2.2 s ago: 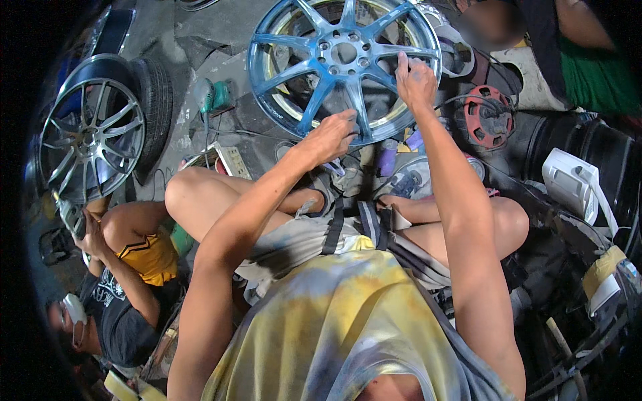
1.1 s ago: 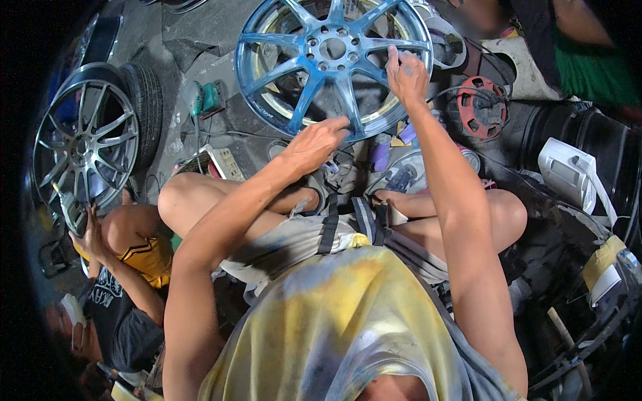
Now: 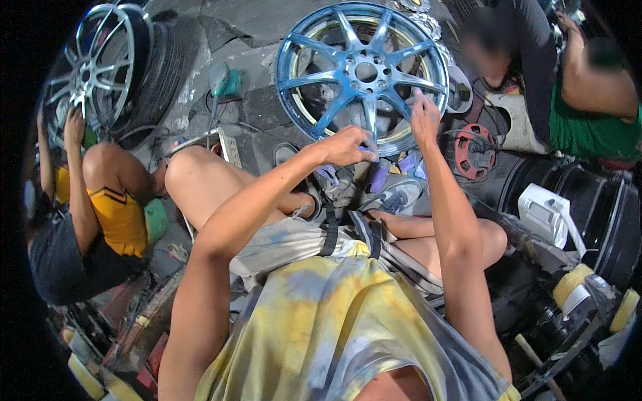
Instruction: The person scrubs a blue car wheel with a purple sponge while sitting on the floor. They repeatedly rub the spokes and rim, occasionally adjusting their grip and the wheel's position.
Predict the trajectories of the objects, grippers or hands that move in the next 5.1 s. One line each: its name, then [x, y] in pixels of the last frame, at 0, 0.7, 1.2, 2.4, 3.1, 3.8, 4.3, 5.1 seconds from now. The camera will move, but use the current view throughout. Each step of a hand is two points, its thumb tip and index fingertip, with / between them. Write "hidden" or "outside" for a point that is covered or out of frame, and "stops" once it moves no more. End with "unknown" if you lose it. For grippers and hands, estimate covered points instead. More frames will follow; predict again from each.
purple sanding sponge: [369, 154] [383, 160] [397, 154] [385, 158] [371, 152] [377, 152] [379, 147] [384, 152]
left hand: [372, 160]/[369, 155] [386, 147]/[382, 151] [383, 146]/[386, 137] [367, 162]/[365, 152] [289, 67]/[281, 77] [290, 70]/[288, 82] [292, 66]/[289, 77] [293, 66]/[291, 77]
right hand: [417, 92]/[410, 102] [388, 161]/[386, 158] [396, 159]/[393, 152] [389, 167]/[392, 154] [374, 159]/[370, 149] [373, 155]/[373, 155] [377, 156]/[376, 152] [384, 151]/[391, 153]

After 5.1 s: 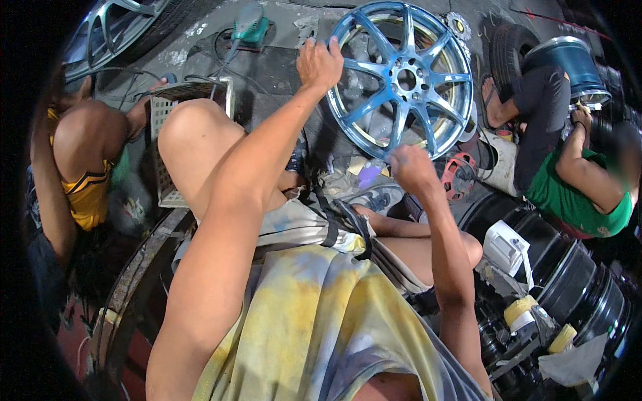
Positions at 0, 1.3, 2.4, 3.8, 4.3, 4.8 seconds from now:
right hand: [393, 156]/[397, 159] [388, 170]/[390, 157] [382, 149]/[384, 150] [385, 166]/[383, 154] stops

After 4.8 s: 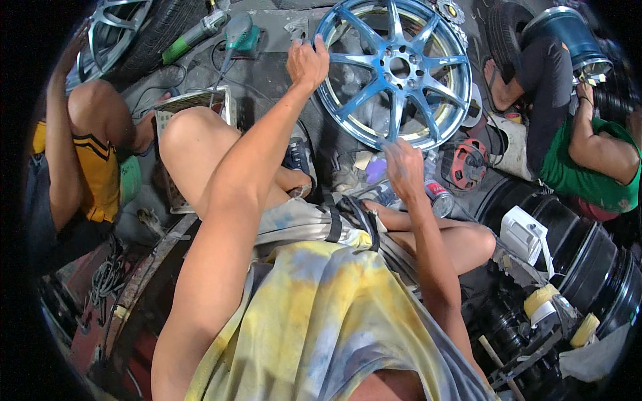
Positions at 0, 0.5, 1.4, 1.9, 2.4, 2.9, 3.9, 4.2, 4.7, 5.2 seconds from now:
purple sanding sponge: [388, 146] [385, 149] [374, 144] [378, 147] [349, 139] [385, 145] [383, 133] [379, 136] [388, 146] [394, 181]
left hand: [321, 37]/[310, 47] [320, 36]/[311, 47] [321, 37]/[311, 47] [321, 37]/[312, 48] [321, 37]/[312, 48] [320, 37]/[310, 47] [321, 38]/[311, 48] [322, 37]/[313, 48] [321, 38]/[309, 48] [361, 129]/[359, 118]
right hand: [389, 154]/[386, 144] [387, 159]/[383, 151] [386, 154]/[381, 145] [373, 155]/[367, 142] [361, 157]/[354, 136] [376, 149]/[370, 139] [381, 144]/[383, 144] [383, 143]/[385, 144] [382, 139]/[384, 141] [367, 170]/[370, 166]

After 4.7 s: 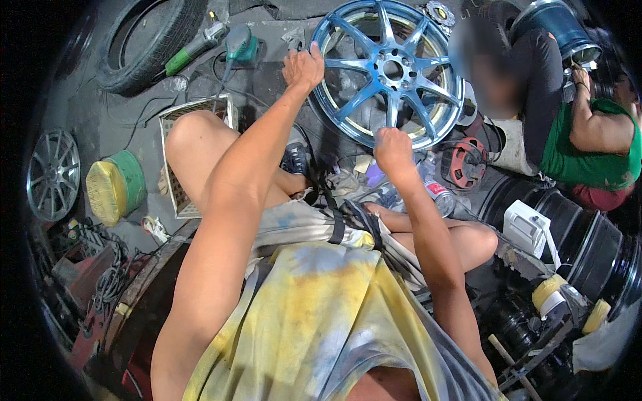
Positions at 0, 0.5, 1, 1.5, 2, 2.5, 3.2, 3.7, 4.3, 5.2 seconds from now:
purple sanding sponge: [381, 137] [393, 178] [387, 178] [394, 173] [394, 173] [394, 173] hidden hidden hidden hidden
purple sanding sponge: hidden [407, 162] [407, 162] [407, 162] [406, 159] [406, 158] [412, 185] [389, 153] [386, 144] [390, 138]
left hand: [317, 46]/[306, 57] [359, 132]/[356, 121] [378, 168]/[377, 157] [365, 156]/[368, 135] [368, 159]/[371, 143] [357, 148]/[362, 139] [394, 171]/[391, 171] [330, 53]/[319, 42] [315, 44]/[307, 55] [318, 45]/[313, 54]
right hand: [380, 141]/[383, 143] [368, 174]/[370, 170] [373, 175]/[376, 171] [375, 167]/[379, 165] [398, 160]/[411, 159] [403, 151]/[404, 153] [404, 179]/[392, 174] [386, 155]/[387, 149] [388, 155]/[386, 146] [387, 146]/[387, 142]

